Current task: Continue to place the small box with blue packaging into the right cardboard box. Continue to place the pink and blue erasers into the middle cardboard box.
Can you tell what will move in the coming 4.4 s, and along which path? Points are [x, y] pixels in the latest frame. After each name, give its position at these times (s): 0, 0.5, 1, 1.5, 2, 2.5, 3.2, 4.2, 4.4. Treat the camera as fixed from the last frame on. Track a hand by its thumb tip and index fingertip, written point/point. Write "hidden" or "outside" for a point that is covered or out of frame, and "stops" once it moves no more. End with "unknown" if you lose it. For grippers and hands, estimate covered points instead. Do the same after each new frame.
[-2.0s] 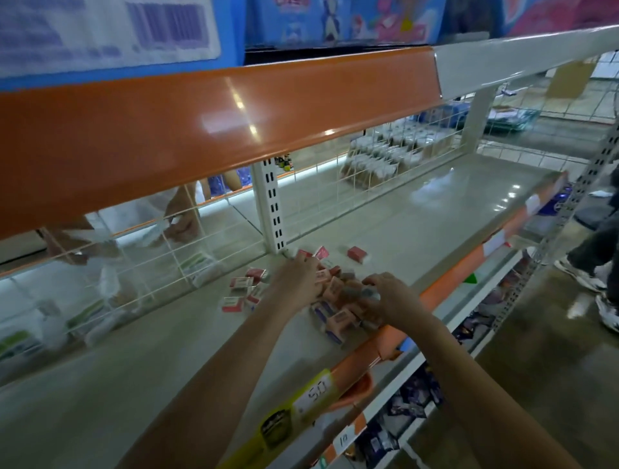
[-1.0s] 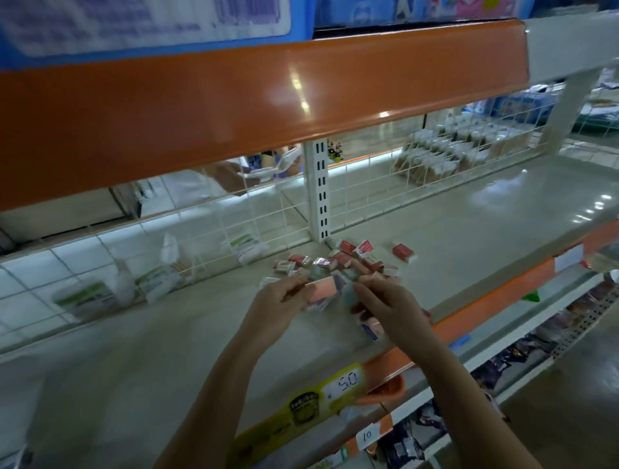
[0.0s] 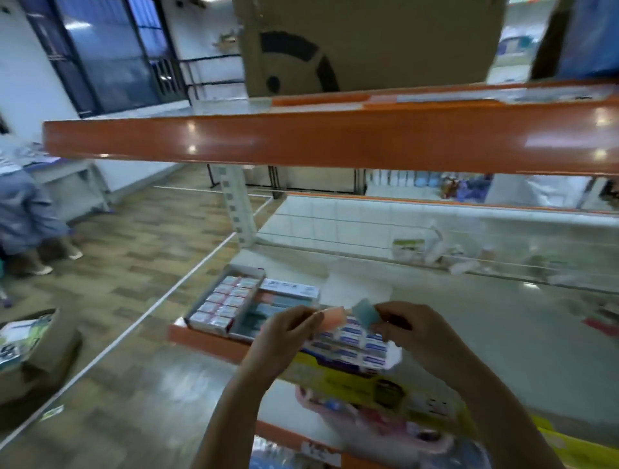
pink eraser: [332, 318] [226, 313] [226, 312] [230, 309] [245, 308] [273, 322] [276, 325] hidden hidden
blue eraser: [366, 312] [261, 307] [253, 320] [252, 320] [265, 307] [299, 302] stops
left hand: [319, 315]/[326, 323] [215, 309]/[221, 307] [213, 307]/[219, 303] [221, 303]/[225, 301] [235, 300]/[240, 298] [271, 307]/[277, 301] [278, 316]/[283, 307] [410, 289]/[414, 275] [473, 328]/[479, 310]
right hand: [369, 326]/[365, 320] [259, 309]/[260, 297] [255, 316]/[255, 309] [251, 316]/[251, 312] [264, 302]/[263, 299] [292, 297]/[295, 289] [295, 299]/[296, 291] [425, 307]/[436, 292] [503, 358]/[523, 342]

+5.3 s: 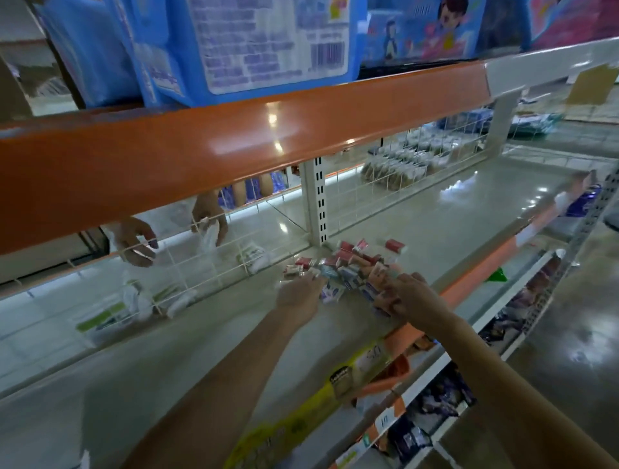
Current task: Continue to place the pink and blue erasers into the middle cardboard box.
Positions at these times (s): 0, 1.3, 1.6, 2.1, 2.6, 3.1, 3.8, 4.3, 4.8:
small blue and white box: hidden [120, 442] outside outside hidden hidden hidden hidden hidden
pink eraser: hidden [160, 411] outside outside outside outside outside outside outside
left hand: [313, 292]/[323, 278] [110, 456]/[112, 431] outside outside outside outside outside outside [119, 389]/[129, 354]
right hand: [392, 295]/[382, 280] [179, 410]/[165, 401] outside outside outside outside outside outside [153, 398]/[162, 370]

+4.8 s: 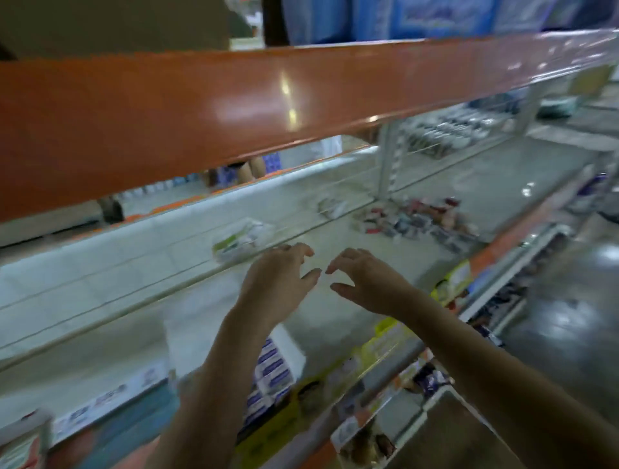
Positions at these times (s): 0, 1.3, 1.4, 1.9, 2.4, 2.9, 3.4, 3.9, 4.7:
pink eraser: hidden [459, 210] [455, 206] [383, 228] [243, 308] [101, 429] outside outside outside
pink eraser: hidden [477, 216] [476, 212] [406, 224] [275, 293] [150, 411] outside outside hidden
left hand: [321, 266]/[314, 247] [460, 211]/[453, 204] [453, 206]/[450, 203] [373, 228]/[384, 234] [236, 305]/[245, 317] [90, 430]/[106, 433] outside outside [133, 465]/[141, 441]
right hand: [330, 281]/[326, 266] [483, 215]/[477, 218] [483, 210]/[476, 211] [410, 219]/[407, 222] [281, 289]/[276, 286] [156, 397]/[144, 397] outside outside [169, 398]/[161, 389]

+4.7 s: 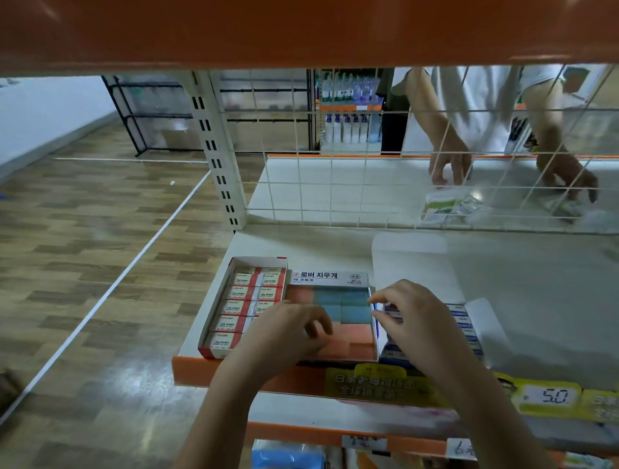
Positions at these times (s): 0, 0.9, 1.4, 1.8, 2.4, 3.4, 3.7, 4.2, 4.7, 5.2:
red and white sleeved eraser: hidden hidden hidden hidden hidden hidden hidden outside outside [567, 318]
red and white sleeved eraser: outside outside outside outside outside outside outside outside outside [614, 308]
left hand: [333, 332]/[340, 320] [353, 338]/[354, 327] [478, 262]/[475, 237] outside outside outside outside outside outside [551, 302]/[565, 309]
right hand: [371, 304]/[365, 294] [378, 311]/[371, 305] [499, 274]/[492, 250] outside outside outside outside outside outside [607, 325]/[615, 301]

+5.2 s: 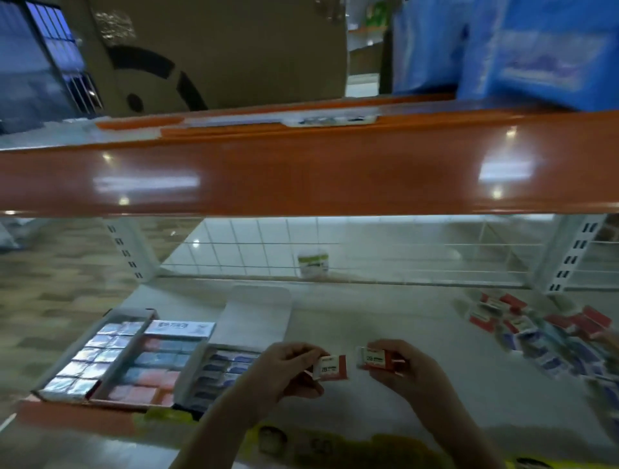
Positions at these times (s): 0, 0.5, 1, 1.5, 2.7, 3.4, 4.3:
red and white sleeved eraser: [330, 367] [184, 333] [87, 340] [76, 322] [105, 313] [129, 315] hidden
red and white sleeved eraser: [375, 359] [223, 320] [114, 330] [112, 315] [120, 327] hidden hidden
left hand: [320, 353]/[330, 359] [175, 321]/[184, 325] [75, 338]/[85, 335] [64, 324]/[73, 319] [97, 321]/[106, 304] [127, 308]/[132, 298] [148, 290]/[152, 288]
right hand: [371, 376]/[369, 352] [222, 337]/[218, 313] [118, 341]/[115, 321] [125, 312]/[122, 302] [153, 302]/[155, 299] [151, 305]/[155, 308] [168, 296]/[175, 289]

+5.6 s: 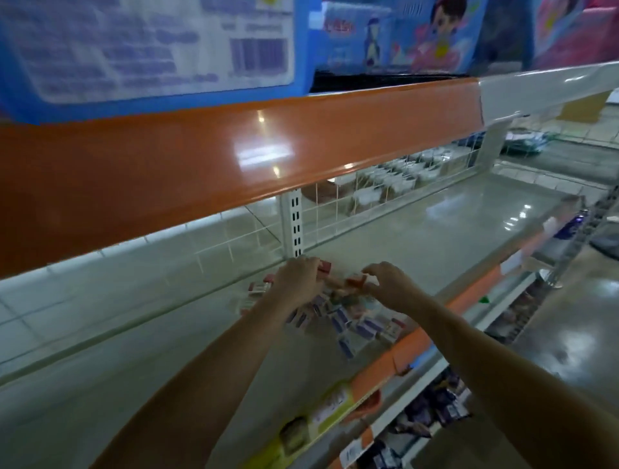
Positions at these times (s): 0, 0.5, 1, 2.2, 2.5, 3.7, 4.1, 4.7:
red and white sleeved eraser: [324, 266] [326, 265] [331, 263] [231, 350] [69, 456] hidden hidden hidden
red and white sleeved eraser: [355, 282] [356, 279] [361, 273] [274, 336] [137, 419] hidden hidden outside
left hand: [323, 277]/[316, 267] [316, 266]/[316, 266] [327, 262]/[326, 255] [216, 329]/[230, 347] [43, 441]/[68, 448] unknown
right hand: [363, 282]/[363, 270] [354, 284]/[359, 280] [357, 278]/[357, 269] [282, 352]/[271, 332] [150, 433]/[123, 415] unknown

